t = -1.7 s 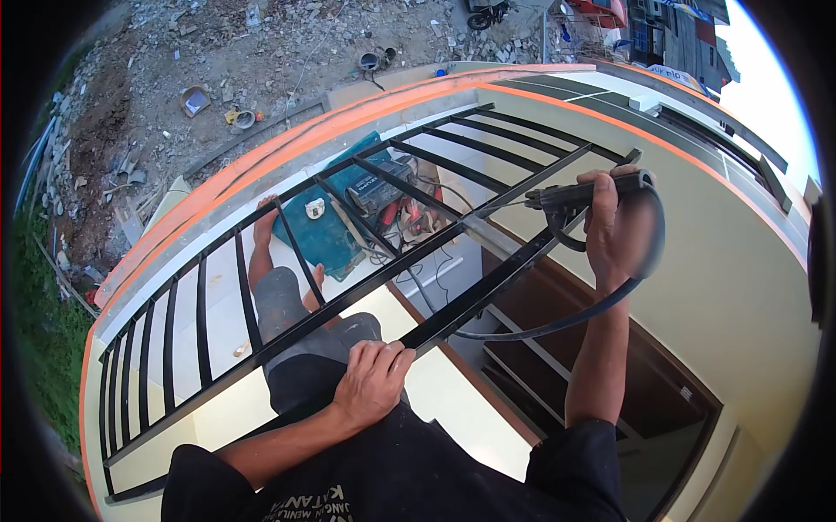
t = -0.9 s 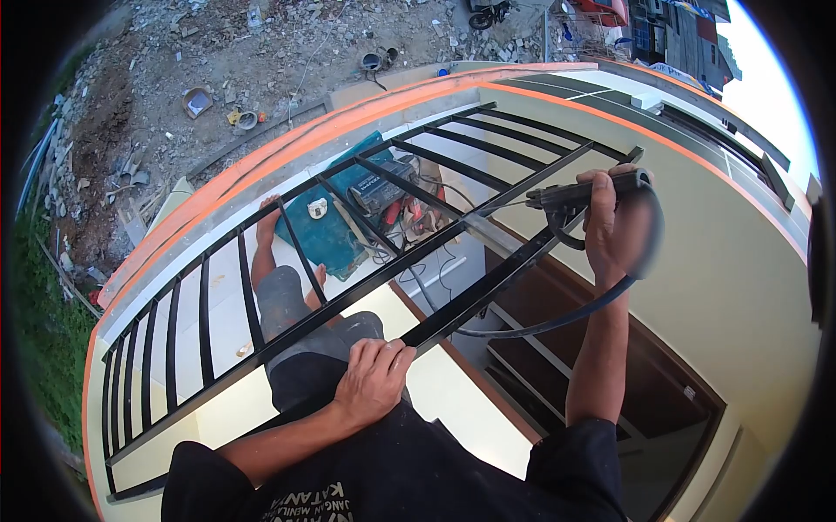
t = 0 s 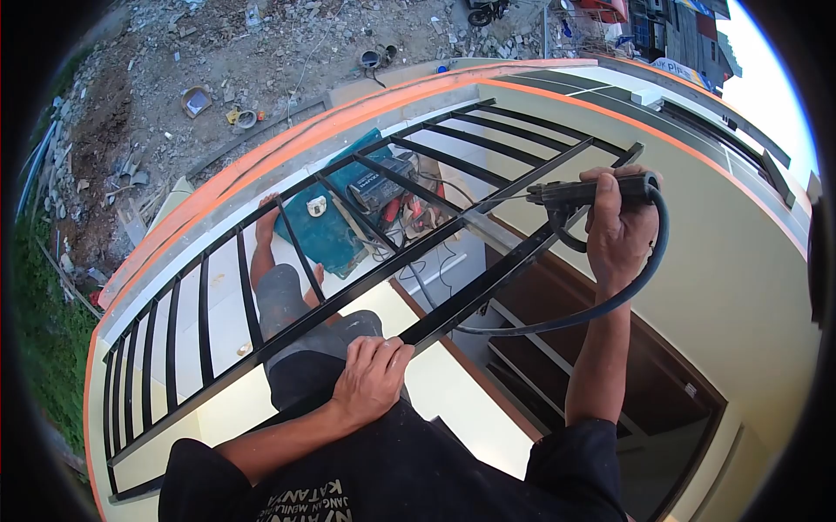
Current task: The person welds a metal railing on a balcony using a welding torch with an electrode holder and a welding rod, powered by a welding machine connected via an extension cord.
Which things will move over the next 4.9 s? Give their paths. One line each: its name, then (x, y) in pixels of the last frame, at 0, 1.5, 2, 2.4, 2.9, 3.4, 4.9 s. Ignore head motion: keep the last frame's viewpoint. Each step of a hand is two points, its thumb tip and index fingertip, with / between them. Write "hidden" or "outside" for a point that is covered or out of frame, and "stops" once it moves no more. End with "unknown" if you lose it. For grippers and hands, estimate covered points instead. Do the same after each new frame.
black electrode holder with welding rod: (587, 191) (575, 196) (575, 198) (575, 198) (572, 196) (578, 204) (572, 204)
right hand: (606, 173)/(611, 176) (592, 180)/(601, 176) (587, 182)/(601, 178) (592, 182)/(600, 178) (585, 182)/(601, 179) (595, 190)/(607, 187) (582, 191)/(597, 187)

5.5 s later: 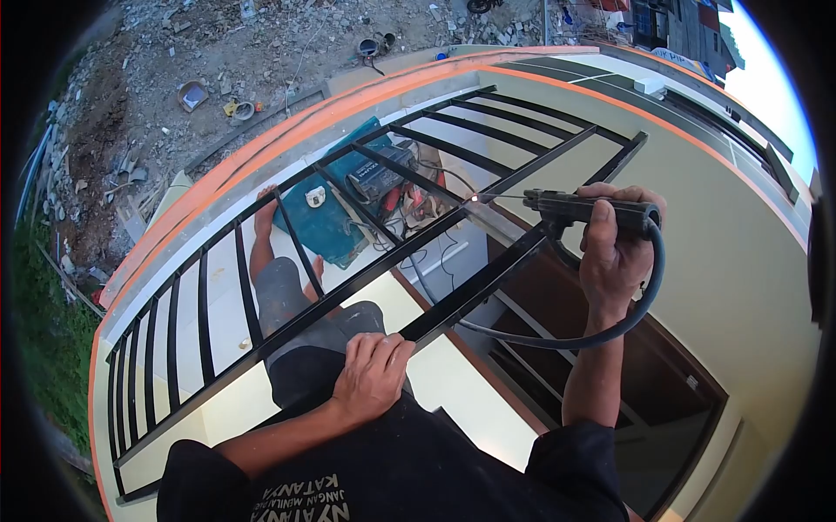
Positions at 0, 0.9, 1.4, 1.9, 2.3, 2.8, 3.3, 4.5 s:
black electrode holder with welding rod: (585, 209) (586, 208) (581, 212) (577, 215) (574, 219) (578, 224) (571, 224) (570, 225)

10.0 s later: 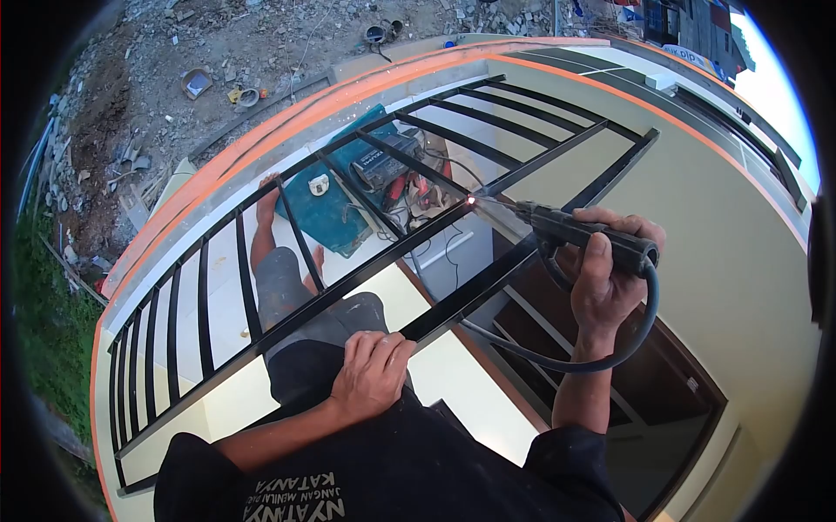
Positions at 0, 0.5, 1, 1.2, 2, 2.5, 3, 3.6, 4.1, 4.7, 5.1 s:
black electrode holder with welding rod: (583, 234) (581, 231) (590, 237) (589, 240) (584, 236) (592, 247) (625, 288) (682, 363) (678, 338) (677, 332) (675, 342)
right hand: (592, 234)/(617, 225) (588, 231)/(614, 222) (603, 242)/(629, 230) (600, 243)/(625, 233) (596, 242)/(622, 233) (601, 255)/(629, 243) (643, 313)/(664, 299) (707, 392)/(719, 378) (698, 349)/(714, 340) (697, 341)/(714, 331) (695, 354)/(713, 343)

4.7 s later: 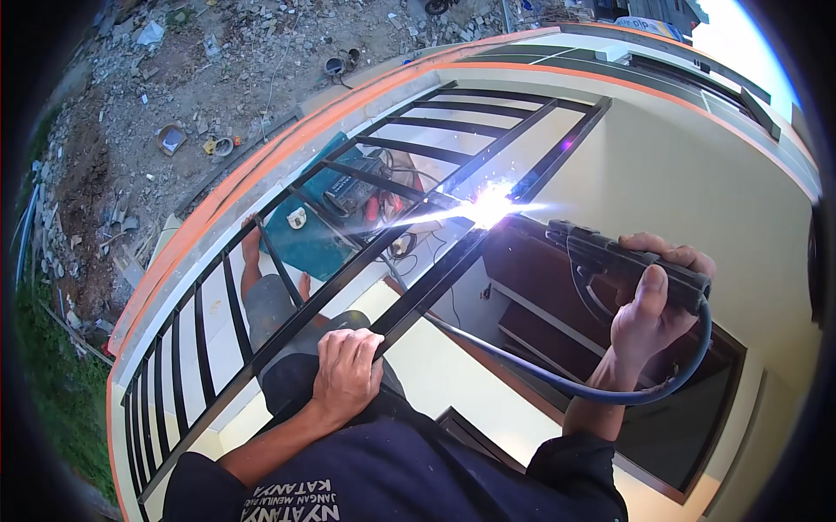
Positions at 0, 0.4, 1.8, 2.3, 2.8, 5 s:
black electrode holder with welding rod: (627, 262) (627, 273) (623, 273) (619, 269) (628, 287) (612, 285)
right hand: (652, 265)/(673, 251) (655, 279)/(677, 265) (649, 280)/(672, 267) (647, 276)/(668, 263) (660, 311)/(683, 291) (640, 302)/(664, 279)

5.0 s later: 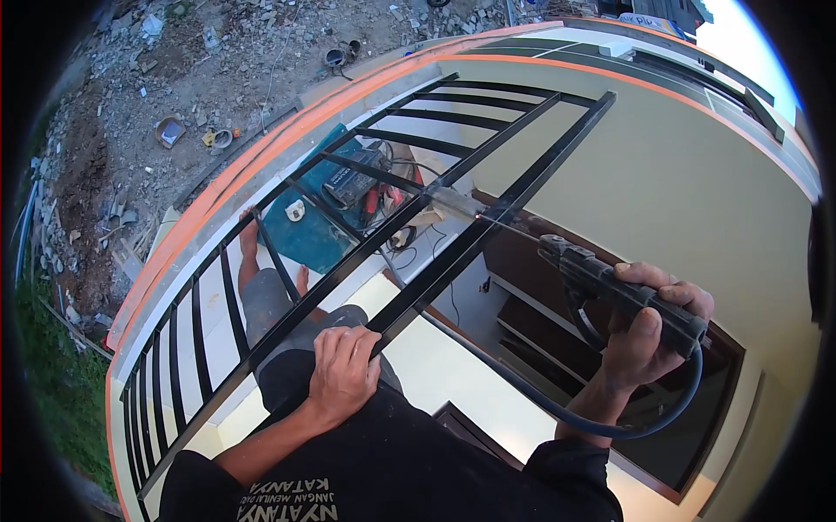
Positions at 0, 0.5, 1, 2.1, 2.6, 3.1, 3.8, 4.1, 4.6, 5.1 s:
black electrode holder with welding rod: (619, 290) (618, 289) (622, 292) (613, 285) (670, 317) (648, 380) (579, 402) (562, 397) (551, 392) (566, 369)
right hand: (648, 309)/(672, 286) (646, 306)/(669, 283) (649, 314)/(673, 289) (643, 301)/(666, 280) (656, 373)/(691, 382) (621, 403)/(636, 413) (560, 414)/(569, 419) (545, 407)/(553, 410) (540, 403)/(549, 398) (565, 379)/(565, 364)

